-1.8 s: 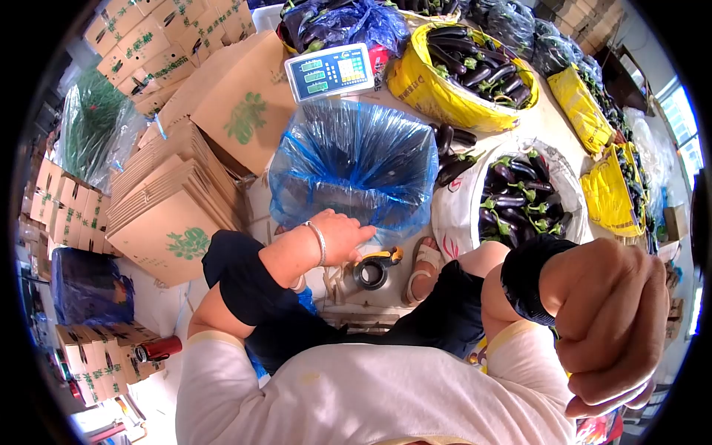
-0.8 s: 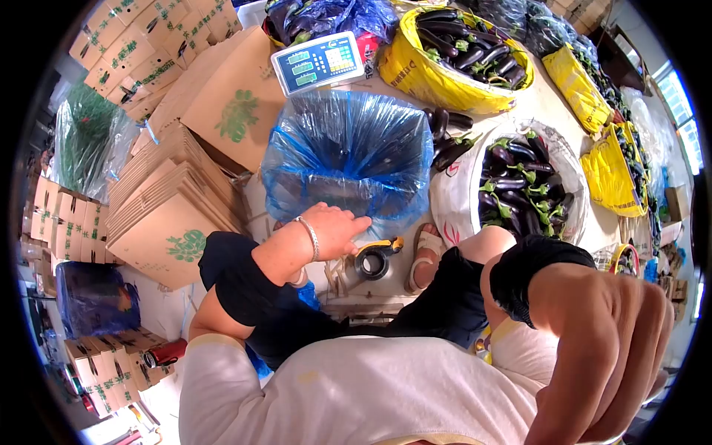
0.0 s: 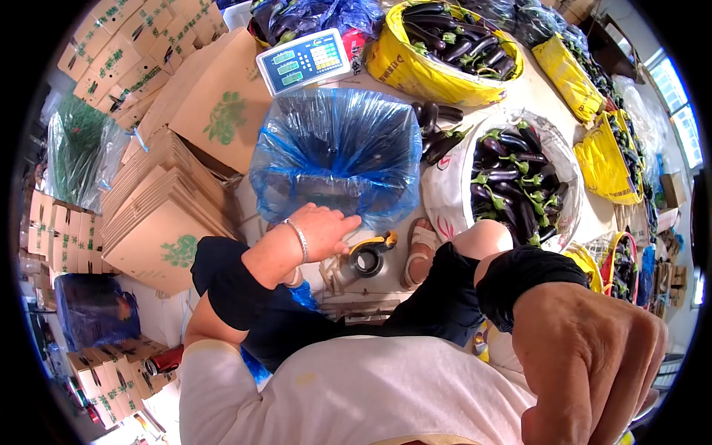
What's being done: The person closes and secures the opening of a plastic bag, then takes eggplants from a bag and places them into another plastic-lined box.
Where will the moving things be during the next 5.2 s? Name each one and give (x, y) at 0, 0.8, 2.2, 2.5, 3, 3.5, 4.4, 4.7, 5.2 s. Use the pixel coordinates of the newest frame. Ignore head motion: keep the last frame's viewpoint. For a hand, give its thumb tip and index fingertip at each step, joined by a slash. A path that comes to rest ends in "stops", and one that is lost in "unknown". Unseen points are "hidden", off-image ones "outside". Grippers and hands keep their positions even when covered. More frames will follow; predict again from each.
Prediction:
blue plastic liner bag: (336, 159) (338, 158) (332, 159) (333, 159) (332, 160) (326, 160) (319, 160) stops
left hand: (345, 251)/(351, 226) (341, 252)/(353, 221) (341, 254)/(353, 222) (341, 255)/(353, 222) (341, 254)/(353, 223) (358, 229)/(365, 198) (357, 200)/(363, 177) (352, 187)/(360, 168) (353, 191)/(360, 171)
right hand: (603, 426)/(592, 411) (621, 410)/(606, 398) unknown

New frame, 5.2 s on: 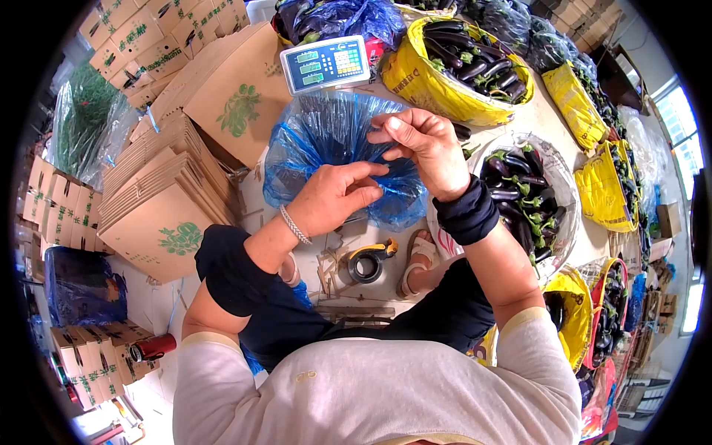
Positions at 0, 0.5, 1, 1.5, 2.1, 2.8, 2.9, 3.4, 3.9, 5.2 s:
left hand: (377, 193)/(383, 175) (375, 193)/(382, 174) (378, 201)/(385, 182) (377, 204)/(385, 184) (365, 189)/(373, 166) (348, 180)/(348, 158) (348, 182)/(347, 159) (349, 187)/(348, 165) (350, 194)/(350, 170) unknown
right hand: (389, 119)/(380, 125) (376, 147)/(379, 130) (377, 145)/(370, 134) (384, 125)/(370, 131) (379, 133)/(369, 149) (362, 224)/(363, 213) (363, 226)/(365, 213) (359, 225)/(362, 212) (361, 231)/(364, 217) (370, 224)/(368, 215)

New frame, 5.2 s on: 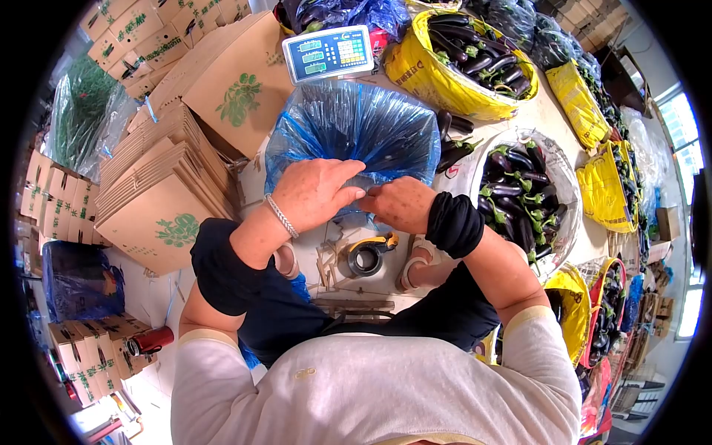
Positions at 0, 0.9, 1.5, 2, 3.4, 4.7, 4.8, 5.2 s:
blue plastic liner bag: (353, 147) (341, 150) (332, 153) (343, 153) (341, 160) stops
right hand: (374, 217)/(372, 208) (351, 275)/(347, 264) (386, 210)/(384, 191) (383, 225)/(385, 206) (379, 198)/(364, 192) (376, 211)/(360, 196) stops

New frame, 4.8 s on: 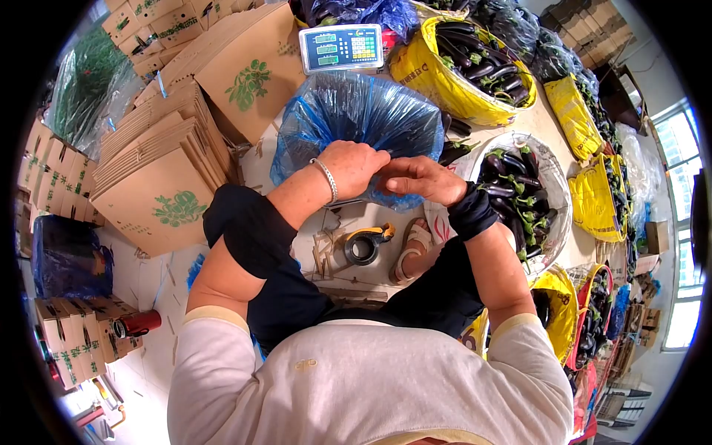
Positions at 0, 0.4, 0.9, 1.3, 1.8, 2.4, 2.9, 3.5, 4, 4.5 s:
left hand: (368, 172)/(372, 167) (370, 177)/(371, 166) (373, 182)/(371, 169) (374, 183)/(370, 171) (373, 185)/(368, 174) (373, 187)/(368, 176) stops

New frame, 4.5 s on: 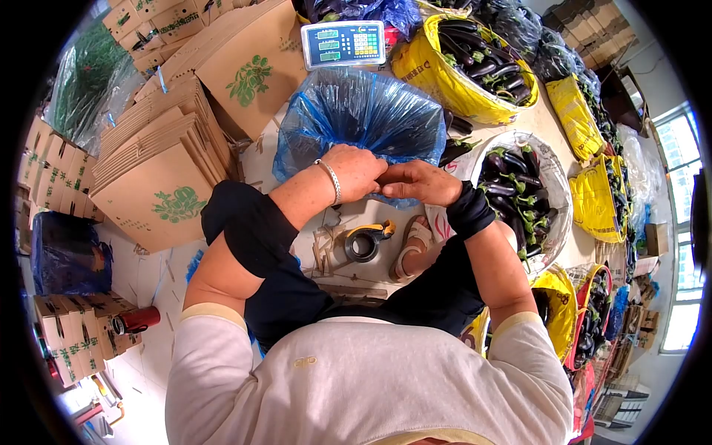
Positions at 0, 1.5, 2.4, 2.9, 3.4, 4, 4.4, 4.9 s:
left hand: (375, 188)/(368, 177) (374, 191)/(370, 179) (376, 175)/(368, 164) (380, 163)/(385, 158) (379, 163)/(386, 158) (380, 170)/(386, 163) stops
right hand: (385, 192)/(375, 184) (385, 193)/(377, 189) (415, 149)/(392, 155) (434, 152)/(397, 159) (429, 153)/(398, 159) (421, 158)/(395, 161) (420, 161)/(395, 163) (417, 165)/(394, 167)

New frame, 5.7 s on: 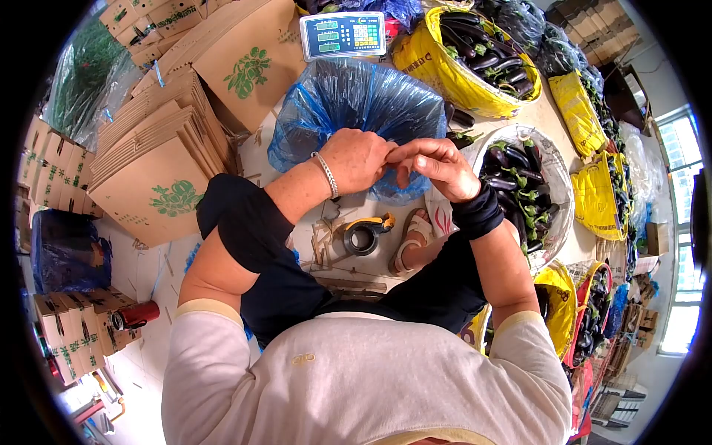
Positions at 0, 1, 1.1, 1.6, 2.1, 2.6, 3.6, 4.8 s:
right hand: (415, 161)/(392, 161) (417, 163)/(394, 164) (417, 165)/(393, 164) (414, 169)/(392, 167) (407, 175)/(385, 173) (413, 171)/(391, 168) (412, 179)/(392, 175) (414, 179)/(394, 174)

